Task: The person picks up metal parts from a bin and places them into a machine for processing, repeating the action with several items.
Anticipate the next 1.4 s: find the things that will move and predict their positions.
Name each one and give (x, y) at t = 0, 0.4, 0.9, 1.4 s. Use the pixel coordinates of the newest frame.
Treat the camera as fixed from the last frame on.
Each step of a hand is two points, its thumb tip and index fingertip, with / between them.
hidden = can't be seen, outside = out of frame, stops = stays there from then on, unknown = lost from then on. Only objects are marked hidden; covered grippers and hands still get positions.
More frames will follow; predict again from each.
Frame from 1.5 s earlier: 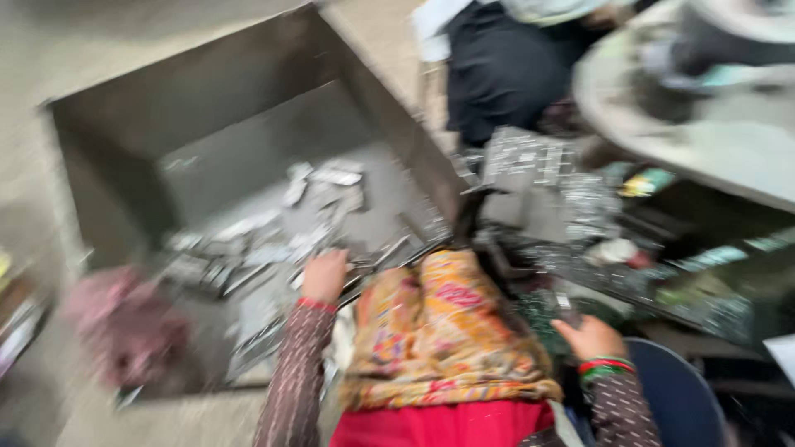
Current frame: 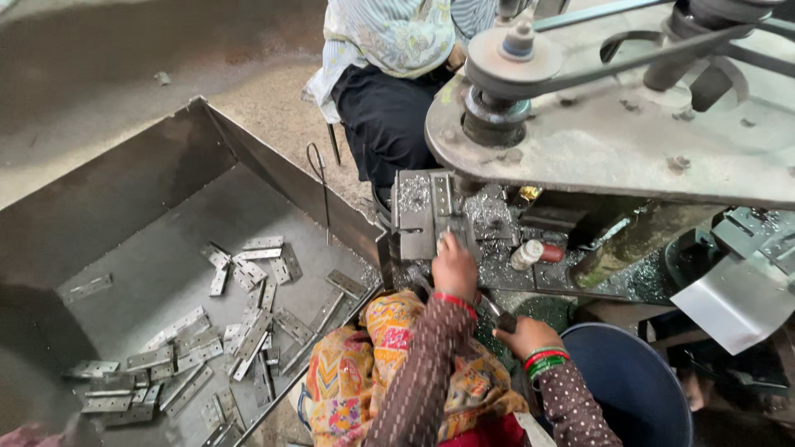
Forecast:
steel hinge plate: (455, 231) (443, 223) (441, 221) (442, 208)
drill press feed lever: (499, 317) (500, 319) (498, 346) (499, 341)
left hand: (462, 258)/(456, 257) (459, 265)/(453, 255) (458, 256)/(452, 245) (454, 244)/(451, 238)

